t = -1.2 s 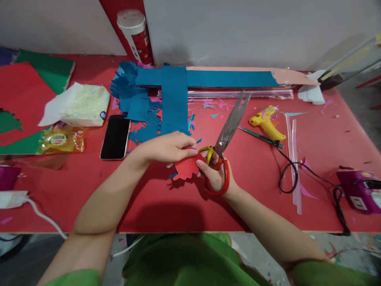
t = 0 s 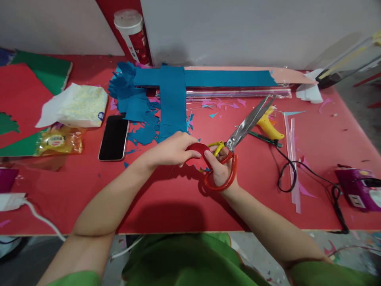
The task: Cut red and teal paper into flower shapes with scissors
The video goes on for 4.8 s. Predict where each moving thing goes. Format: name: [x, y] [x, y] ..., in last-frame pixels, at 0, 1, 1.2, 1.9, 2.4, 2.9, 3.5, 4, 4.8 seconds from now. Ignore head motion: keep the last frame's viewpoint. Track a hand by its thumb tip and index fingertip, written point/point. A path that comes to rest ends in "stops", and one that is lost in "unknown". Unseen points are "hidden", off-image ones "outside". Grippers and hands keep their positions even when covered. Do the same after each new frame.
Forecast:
scissors with red and yellow handles: [230, 146] [199, 157] [200, 157] [201, 158] [202, 158] [202, 159] [204, 158] [203, 158] [222, 144]
red paper flower template: [197, 156] [164, 105] [167, 105] [173, 107] [175, 106] [175, 105] [178, 105] [176, 105] [199, 134]
left hand: [201, 154]/[194, 161] [165, 103]/[162, 104] [166, 102]/[165, 104] [170, 104]/[172, 107] [171, 103]/[175, 104] [170, 102]/[174, 104] [175, 101]/[176, 102] [171, 100]/[174, 102] [199, 131]/[202, 131]
right hand: [205, 150]/[207, 154] [195, 163]/[197, 181] [196, 164]/[200, 184] [196, 166]/[202, 183] [197, 166]/[203, 182] [197, 167]/[203, 184] [200, 167]/[203, 186] [198, 168]/[204, 185] [216, 153]/[199, 156]

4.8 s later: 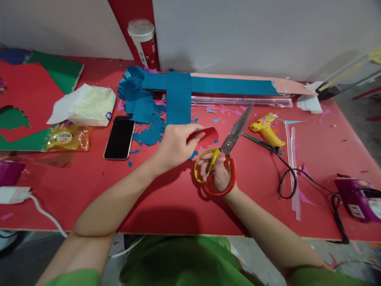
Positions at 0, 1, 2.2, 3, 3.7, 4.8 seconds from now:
scissors with red and yellow handles: [226, 148] [219, 153] [206, 152] [197, 160] [197, 161] [205, 159]
red paper flower template: [205, 137] [192, 164] [177, 136] [174, 137] [173, 146] [186, 149]
left hand: [204, 134]/[207, 134] [194, 159]/[195, 159] [177, 124]/[180, 124] [176, 120]/[182, 115] [178, 131]/[181, 130] [190, 133]/[192, 131]
right hand: [220, 156]/[203, 158] [200, 159]/[205, 165] [202, 166]/[192, 159] [207, 186]/[184, 170] [213, 188]/[182, 171] [226, 183]/[184, 174]

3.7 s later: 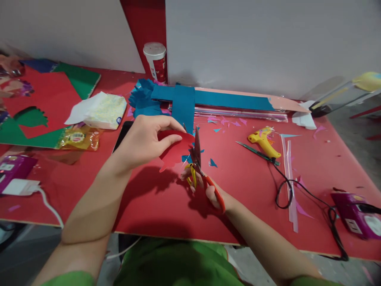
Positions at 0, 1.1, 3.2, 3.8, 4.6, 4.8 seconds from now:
scissors with red and yellow handles: [198, 164] [205, 164] hidden [212, 157] stops
red paper flower template: [177, 149] [189, 153] [207, 160] stops
left hand: [183, 136]/[186, 135] [193, 139]/[195, 137] [202, 149]/[194, 152] stops
right hand: [212, 189]/[184, 173] [224, 186]/[185, 176] unknown

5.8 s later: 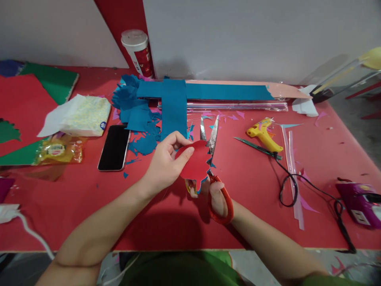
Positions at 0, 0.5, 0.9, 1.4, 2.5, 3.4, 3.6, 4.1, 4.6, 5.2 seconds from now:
scissors with red and yellow handles: [210, 162] [209, 163] [209, 163] [209, 164] [211, 165] [208, 166] [207, 166] [209, 161] [199, 175] [182, 166]
red paper flower template: [195, 161] [194, 161] [192, 160] [193, 160] [196, 161] [190, 160] [189, 160] [185, 157] [192, 161] [194, 167]
teal paper flower cutout: [201, 185] [197, 186] [197, 183] [197, 184] [199, 181] [192, 182] [190, 182] [188, 178] [187, 164] [187, 150]
left hand: [193, 148]/[189, 148] [196, 149]/[199, 140] [194, 146]/[196, 140] [194, 147]/[198, 141] [200, 149]/[199, 143] [195, 147]/[195, 141] [193, 146]/[194, 140] [191, 144]/[193, 139] [194, 148]/[193, 141] [198, 156]/[192, 148]
right hand: [222, 184]/[193, 188] [221, 184]/[191, 185] [220, 184]/[192, 187] [220, 185]/[196, 191] [222, 185]/[197, 191] [219, 187]/[198, 189] [219, 186]/[199, 189] [212, 174]/[203, 183] [193, 176]/[195, 173] [206, 168]/[200, 165]

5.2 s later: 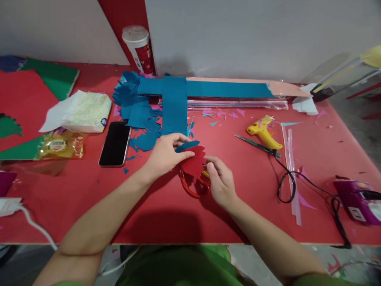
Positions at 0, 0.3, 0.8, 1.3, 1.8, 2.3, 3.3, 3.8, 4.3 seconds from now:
red paper flower template: [193, 162] [196, 165] [192, 169] [188, 174] [176, 184] stops
teal paper flower cutout: [187, 146] [188, 149] [150, 135] [140, 147] [184, 173] [187, 173] [186, 177] stops
jagged teal paper offcut: [145, 141] [145, 141] [145, 141] [145, 141] [145, 141] [149, 146] [155, 148] [165, 152] [181, 157]
left hand: [197, 152]/[192, 144] [201, 154]/[195, 152] [163, 132]/[158, 134] [148, 146]/[150, 147] [195, 165]/[191, 164] [147, 143]/[145, 140] [157, 151]/[152, 149] [149, 144]/[153, 146] [176, 160]/[176, 167]
right hand: [206, 164]/[199, 161] [199, 163]/[203, 156] [196, 166]/[200, 158] [193, 170]/[192, 163] [190, 174]/[192, 158] [192, 172]/[189, 167] [193, 173]/[189, 171] [193, 172]/[189, 172] [192, 173]/[189, 175]

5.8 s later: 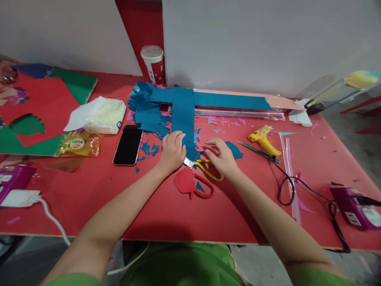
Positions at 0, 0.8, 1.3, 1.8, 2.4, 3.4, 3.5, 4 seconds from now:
wide teal paper strip: [183, 116] [182, 118] [191, 91] [212, 106] [208, 124] [204, 138] [210, 128] [188, 128]
left hand: [184, 144]/[185, 135] [184, 147]/[186, 138] [176, 140]/[178, 133] [195, 156]/[197, 152] [184, 139]/[181, 127] [195, 153]/[196, 149] [195, 152]/[196, 151] [178, 137]/[183, 134]
right hand: [207, 149]/[204, 145] [188, 112]/[187, 105] [203, 116]/[206, 80] [216, 121]/[230, 90] [209, 143]/[219, 122] [222, 127]/[220, 110] [225, 124]/[225, 105] [198, 153]/[196, 144]

